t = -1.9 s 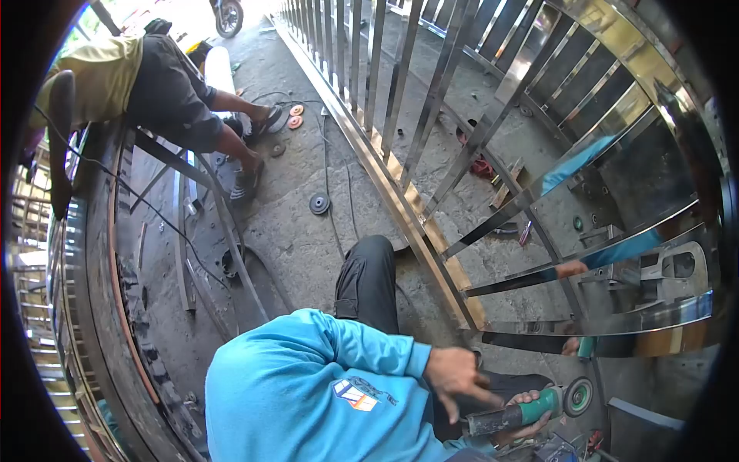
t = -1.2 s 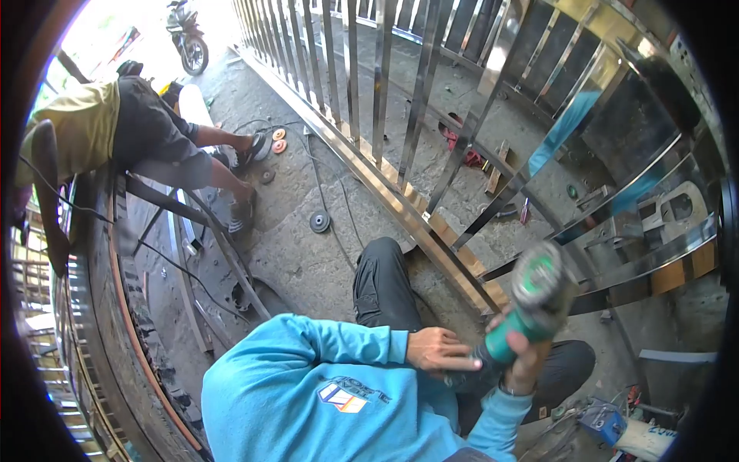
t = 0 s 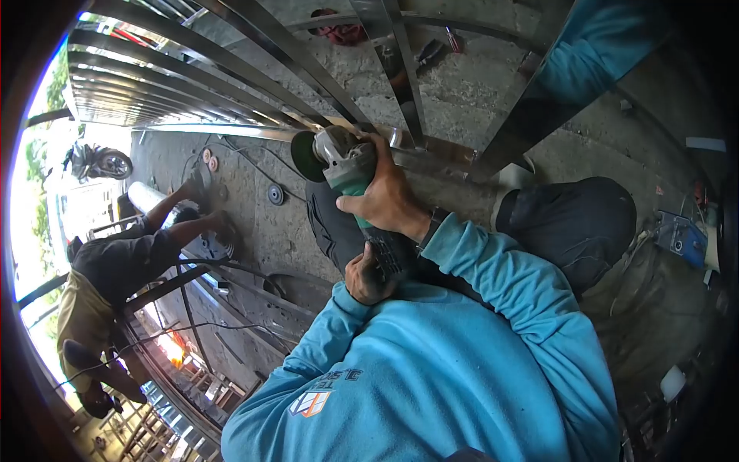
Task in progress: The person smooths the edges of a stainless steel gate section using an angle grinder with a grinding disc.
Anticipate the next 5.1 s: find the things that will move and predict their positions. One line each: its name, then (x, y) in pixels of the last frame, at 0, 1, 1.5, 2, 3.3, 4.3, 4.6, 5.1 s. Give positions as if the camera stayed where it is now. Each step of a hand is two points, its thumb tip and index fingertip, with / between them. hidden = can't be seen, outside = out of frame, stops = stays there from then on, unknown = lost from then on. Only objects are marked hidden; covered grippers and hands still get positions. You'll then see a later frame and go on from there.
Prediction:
green angle grinder: (360, 196) (380, 167) (378, 174) (397, 186) (425, 239) (437, 222) (440, 218) (444, 209)
green polishing compound block: hidden (313, 157) (325, 156) (324, 202) hidden hidden hidden hidden
left hand: (398, 271)/(368, 239) (305, 160)/(310, 151) (323, 161)/(321, 153) (310, 189)/(322, 178) (389, 325)/(399, 273) (424, 298)/(417, 237) (430, 300)/(424, 224) (427, 285)/(434, 221)
right hand: (342, 196)/(364, 133) (380, 184)/(394, 124) (380, 196)/(391, 138) (389, 209)/(409, 151) (429, 204)/(433, 190) (427, 213)/(470, 192) (429, 210)/(477, 188) (432, 208)/(483, 180)

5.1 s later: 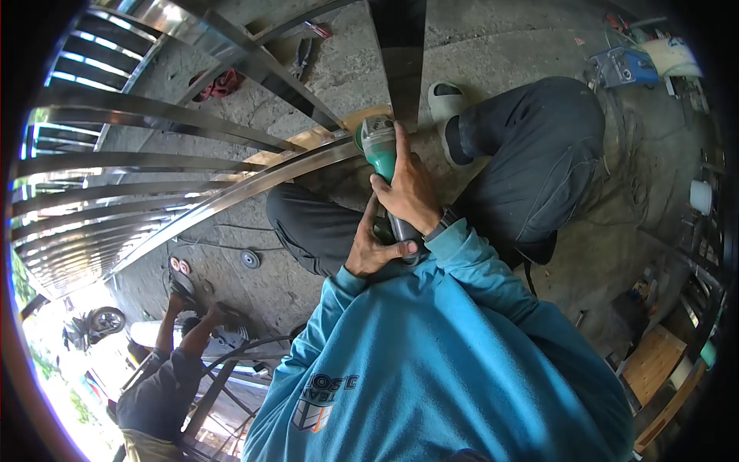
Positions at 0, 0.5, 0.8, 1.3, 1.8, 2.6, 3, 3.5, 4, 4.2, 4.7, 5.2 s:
green angle grinder: (387, 171) (382, 159) (383, 162) (382, 183) (386, 163) (384, 181) (379, 178) (367, 172) stops
green polishing compound block: hidden hidden hidden (373, 253) (383, 230) (372, 246) hidden hidden hidden hidden hidden hidden
left hand: (416, 249)/(387, 189) (411, 234)/(384, 176) (414, 239)/(386, 181) (406, 272)/(385, 207) (420, 243)/(391, 188) (409, 261)/(372, 203) (412, 253)/(374, 205) (394, 235)/(369, 200) (391, 241)/(367, 208) (393, 242)/(368, 210) (390, 241)/(369, 208) (388, 238)/(368, 205)
right hand: (376, 178)/(405, 122) (372, 166)/(394, 109) (374, 169)/(398, 112) (374, 198)/(400, 141) (377, 174)/(400, 120) (378, 179)/(405, 137) (377, 158)/(370, 160) (368, 137)/(370, 153) (369, 142)/(377, 155) (367, 147)/(376, 160) (364, 146)/(376, 159) (360, 146)/(374, 157)

